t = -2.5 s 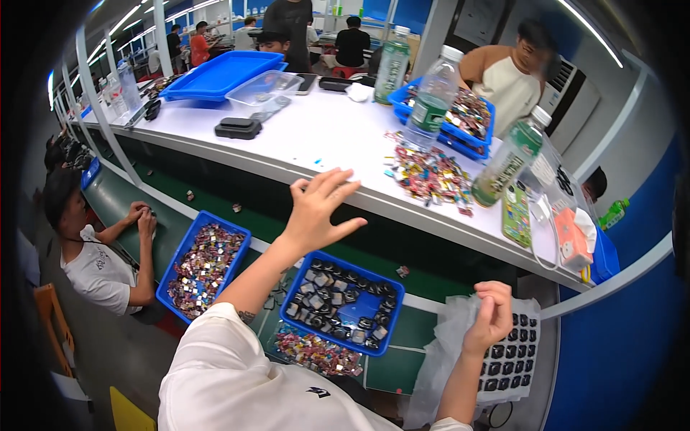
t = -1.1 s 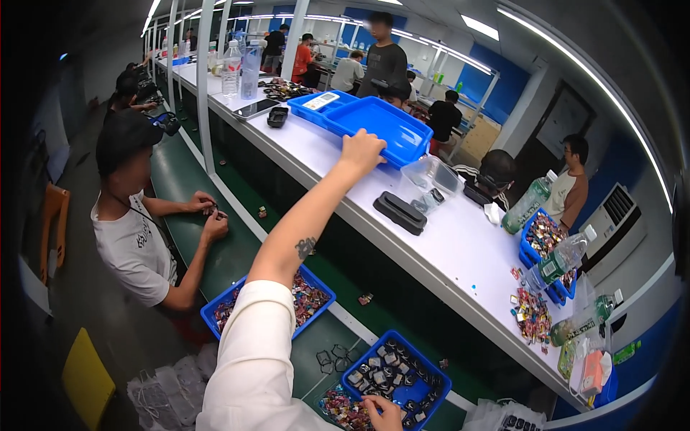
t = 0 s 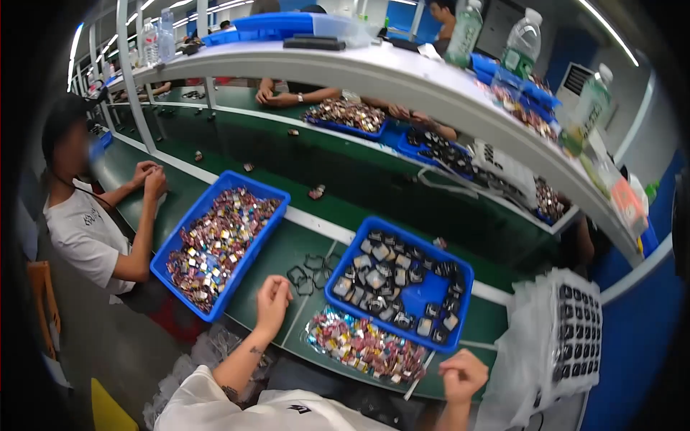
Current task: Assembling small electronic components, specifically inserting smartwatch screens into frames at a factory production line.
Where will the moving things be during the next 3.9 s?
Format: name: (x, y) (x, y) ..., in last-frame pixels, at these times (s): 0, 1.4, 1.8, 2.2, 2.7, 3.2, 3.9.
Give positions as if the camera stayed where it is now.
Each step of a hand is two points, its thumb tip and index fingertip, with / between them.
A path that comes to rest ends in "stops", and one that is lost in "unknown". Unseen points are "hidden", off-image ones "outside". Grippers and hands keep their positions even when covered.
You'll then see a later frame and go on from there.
black smartwatch case: hidden (406, 311) (406, 311) (419, 314) (426, 305) hidden hidden

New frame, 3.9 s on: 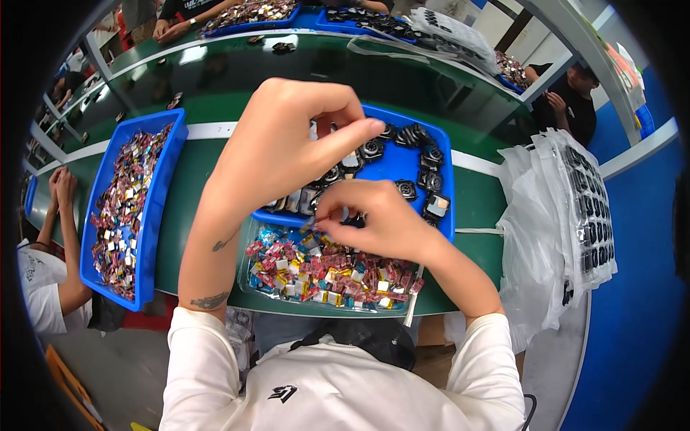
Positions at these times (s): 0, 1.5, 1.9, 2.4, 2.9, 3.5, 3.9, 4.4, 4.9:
black smartwatch case: hidden (405, 200) (405, 200) (405, 200) (405, 200) (388, 152) (402, 146) (400, 150) (420, 143)
pink circuit board with battery: (315, 223) (382, 143) (380, 140) (371, 138) (375, 143) (354, 133) (363, 145) (361, 145) (411, 136)
left hand: (368, 126)/(348, 127) (378, 152)/(383, 134) (390, 166)/(389, 142) (393, 157)/(389, 148) (400, 159)/(393, 159) (388, 140)/(384, 141) (391, 144)/(385, 148) (387, 140)/(380, 144) (395, 146)/(388, 148)
right hand: (330, 222)/(326, 211) (414, 145)/(411, 132) (424, 137)/(418, 137) (427, 141)/(422, 142) (430, 134)/(414, 146) (387, 179)/(383, 159) (394, 155)/(390, 129) (399, 148)/(390, 129) (425, 134)/(420, 119)

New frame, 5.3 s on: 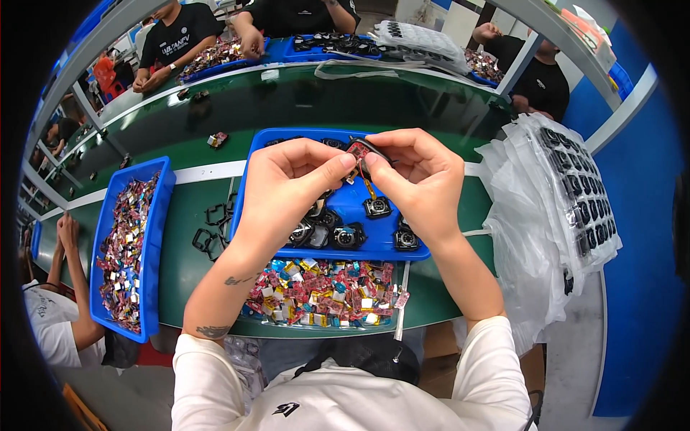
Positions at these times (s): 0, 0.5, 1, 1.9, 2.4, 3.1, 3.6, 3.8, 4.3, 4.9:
black smartwatch case: (370, 155) (333, 93) (285, 125) stops
pink circuit board with battery: (358, 153) (333, 97) (300, 114) stops
pink circuit board with battery: hidden hidden hidden (313, 246) (373, 165) (366, 156) hidden hidden hidden hidden
pink circuit board with battery: hidden hidden hidden hidden hidden hidden hidden hidden (313, 267) (350, 198)
left hand: (349, 161)/(347, 160) (323, 100)/(314, 106) (330, 114)/(317, 110) (305, 240)/(300, 238) (374, 184)/(368, 152) (348, 166)/(342, 152) unknown
right hand: (370, 157)/(370, 139) (407, 129)/(403, 110) (423, 125)/(421, 117) (345, 233)/(353, 214) (379, 178)/(382, 161) (382, 175)/(388, 146) (442, 150)/(441, 141) (437, 155)/(436, 151) (416, 147)/(394, 139) (375, 208)/(371, 189)

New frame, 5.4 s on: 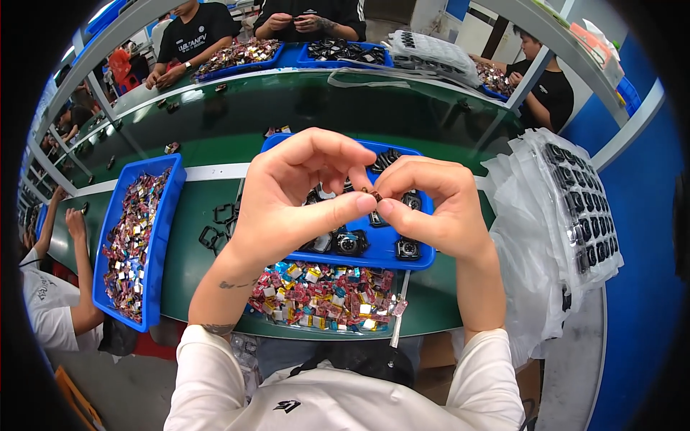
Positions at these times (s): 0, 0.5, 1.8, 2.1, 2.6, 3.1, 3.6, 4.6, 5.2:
pink circuit board with battery: (372, 196) (367, 181) (334, 171) (340, 172) (330, 165) (328, 161) (319, 162) (329, 165) (356, 152)
black smartwatch case: (377, 219) (377, 219) (377, 219) (377, 219) (377, 219) (380, 216) (375, 162) (367, 176) (373, 164)
left hand: (368, 196)/(368, 150) (356, 183)/(357, 160) (363, 178)/(358, 177) (363, 183)/(360, 180) (356, 176)/(350, 171) (344, 166)/(341, 161) (348, 167)/(344, 166) (353, 162)/(347, 165) (349, 158)/(345, 156)
right hand: (383, 210)/(384, 201) (382, 198)/(381, 193) (386, 171)/(383, 150) (381, 180)/(372, 173) (381, 178)/(386, 179) (386, 221)/(382, 194) (376, 164)/(367, 150) (364, 172)/(356, 155) (383, 151)/(373, 138)

